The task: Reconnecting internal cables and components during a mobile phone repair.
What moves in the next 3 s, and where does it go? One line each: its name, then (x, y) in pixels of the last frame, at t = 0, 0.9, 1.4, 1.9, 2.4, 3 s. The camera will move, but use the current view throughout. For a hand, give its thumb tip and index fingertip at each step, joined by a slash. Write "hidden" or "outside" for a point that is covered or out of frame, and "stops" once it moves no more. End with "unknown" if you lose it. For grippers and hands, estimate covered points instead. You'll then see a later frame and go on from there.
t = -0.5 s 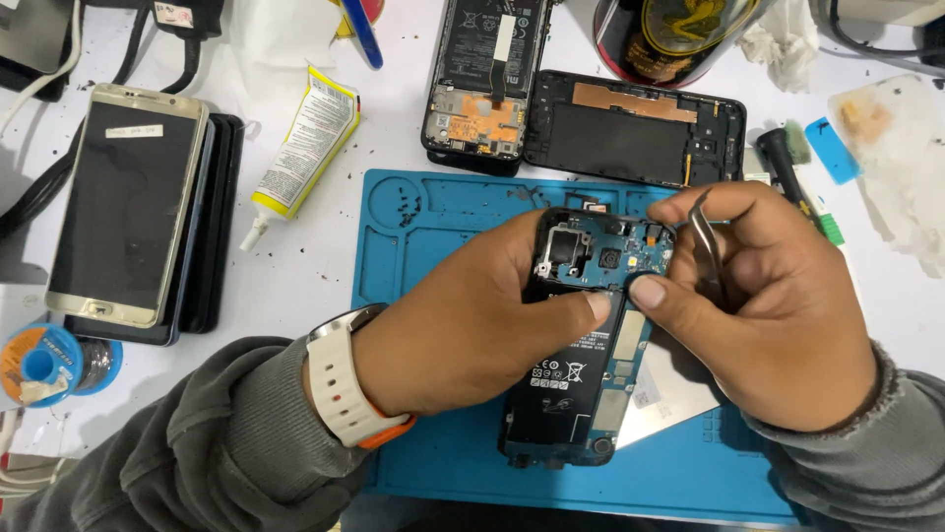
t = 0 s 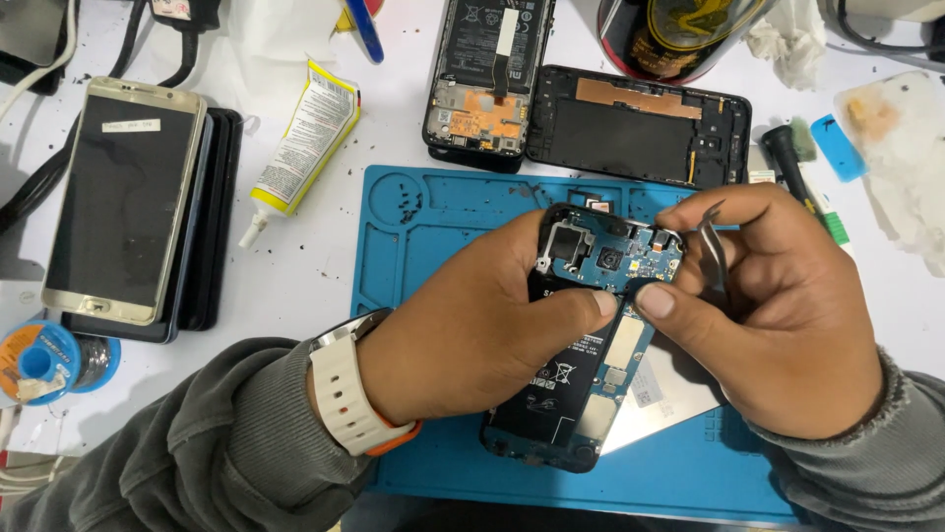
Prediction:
opened phone with blue circuit board: (582, 338) (579, 342) (573, 343) (607, 347) (622, 343) (607, 334)
curved metal tweezers: (715, 260) (700, 276) (692, 281) (709, 257) (718, 264) (712, 268)
left hand: (608, 289)/(624, 256) (603, 292)/(620, 255) (607, 294)/(613, 260) (618, 293)/(638, 272) (614, 294)/(649, 265) (617, 292)/(629, 254)
right hand: (645, 289)/(669, 225) (643, 293)/(664, 214) (638, 299)/(659, 212) (655, 280)/(674, 258) (656, 280)/(681, 302) (653, 291)/(696, 316)

